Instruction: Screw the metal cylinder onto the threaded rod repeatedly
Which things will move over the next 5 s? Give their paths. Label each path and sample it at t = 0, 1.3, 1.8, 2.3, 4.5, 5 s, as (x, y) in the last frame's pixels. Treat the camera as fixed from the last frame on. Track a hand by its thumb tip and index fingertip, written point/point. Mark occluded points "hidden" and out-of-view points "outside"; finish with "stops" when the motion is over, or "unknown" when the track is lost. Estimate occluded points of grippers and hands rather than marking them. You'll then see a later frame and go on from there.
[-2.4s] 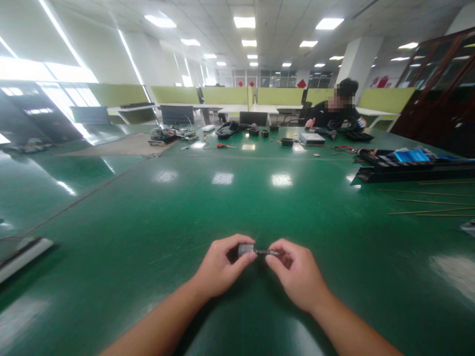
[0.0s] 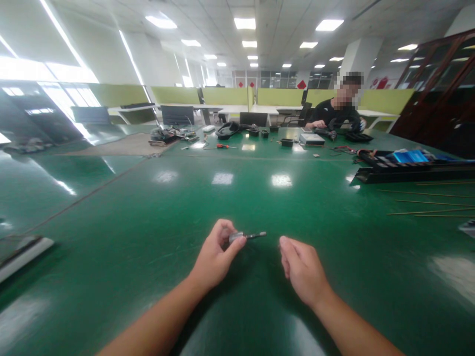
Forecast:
metal cylinder with threaded rod: (242, 237) hidden hidden outside outside (95, 323)
right hand: (282, 238)/(285, 268) (266, 249)/(281, 275) (263, 254)/(281, 277) (272, 248)/(275, 281) (263, 253)/(264, 285) (262, 256)/(265, 288)

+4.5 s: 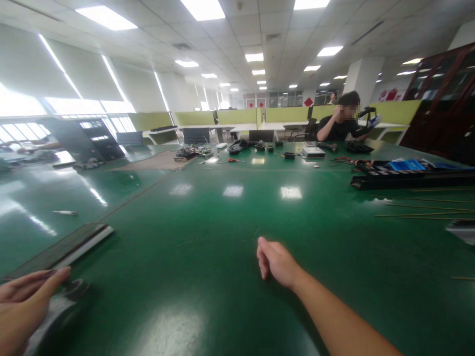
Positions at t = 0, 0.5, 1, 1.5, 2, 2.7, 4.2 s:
metal cylinder with threaded rod: (76, 290) (157, 261) (207, 244) (240, 233) (253, 241) (255, 242) (259, 245)
right hand: (258, 236)/(260, 262) (258, 238)/(260, 264) (261, 235)/(261, 261) (269, 242)/(268, 232) (263, 253)/(260, 238) (267, 262)/(262, 236) (267, 255)/(262, 244)

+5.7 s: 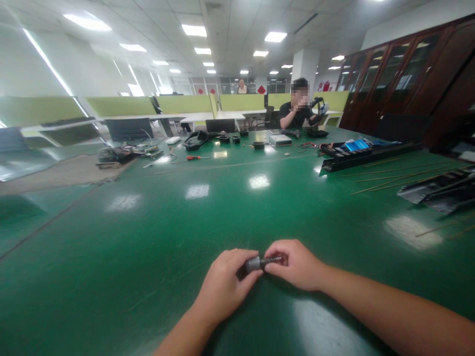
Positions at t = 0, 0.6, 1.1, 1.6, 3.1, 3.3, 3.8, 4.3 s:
metal cylinder with threaded rod: (258, 263) (258, 263) (257, 262) (256, 263) (251, 261) stops
right hand: (268, 268)/(265, 266) (268, 268)/(266, 266) (269, 268)/(266, 267) (268, 268)/(267, 266) (270, 262)/(271, 263) (270, 262)/(272, 262) (270, 260)/(274, 261) (272, 255)/(276, 256)

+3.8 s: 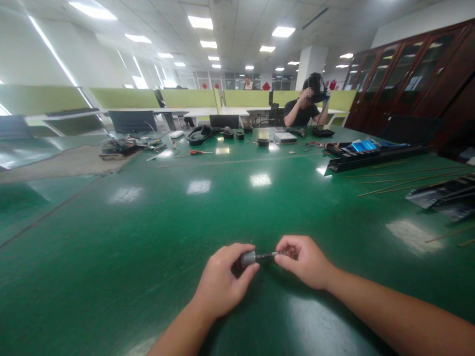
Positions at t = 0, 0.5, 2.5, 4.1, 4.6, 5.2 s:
metal cylinder with threaded rod: (254, 258) (253, 256) hidden hidden hidden (187, 245)
left hand: (254, 264)/(256, 251) (254, 263)/(255, 251) (230, 303)/(223, 268) unknown
right hand: (275, 258)/(278, 259) (277, 253)/(281, 254) (272, 279)/(269, 268) (278, 277)/(270, 276) stops

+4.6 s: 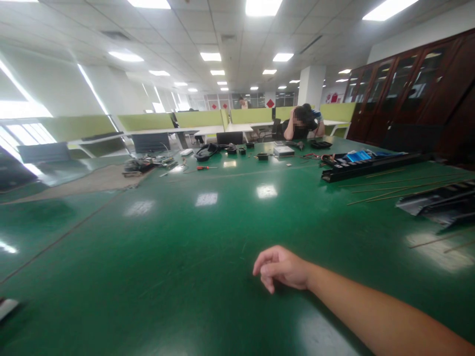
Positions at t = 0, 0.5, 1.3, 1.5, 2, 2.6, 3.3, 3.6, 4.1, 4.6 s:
metal cylinder with threaded rod: hidden (187, 246) (251, 266) stops
right hand: (259, 275)/(255, 276) (259, 274)/(255, 273) (263, 277)/(254, 258) (262, 276)/(254, 259) (261, 273)/(255, 260) (261, 272)/(256, 267) stops

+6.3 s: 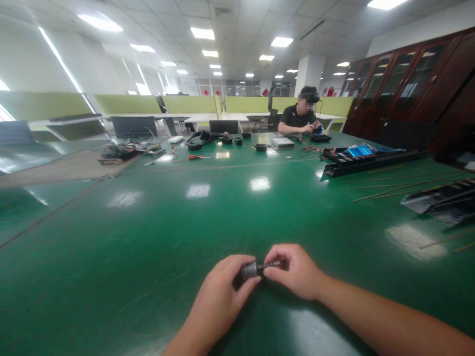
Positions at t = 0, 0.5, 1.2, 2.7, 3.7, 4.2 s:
left hand: (253, 279)/(255, 265) (253, 278)/(254, 264) (252, 276)/(254, 264) (250, 274)/(252, 262) (248, 271)/(250, 258) (246, 270)/(249, 257)
right hand: (266, 272)/(266, 271) (265, 271)/(266, 269) (266, 270)/(267, 267) (268, 268)/(268, 265) stops

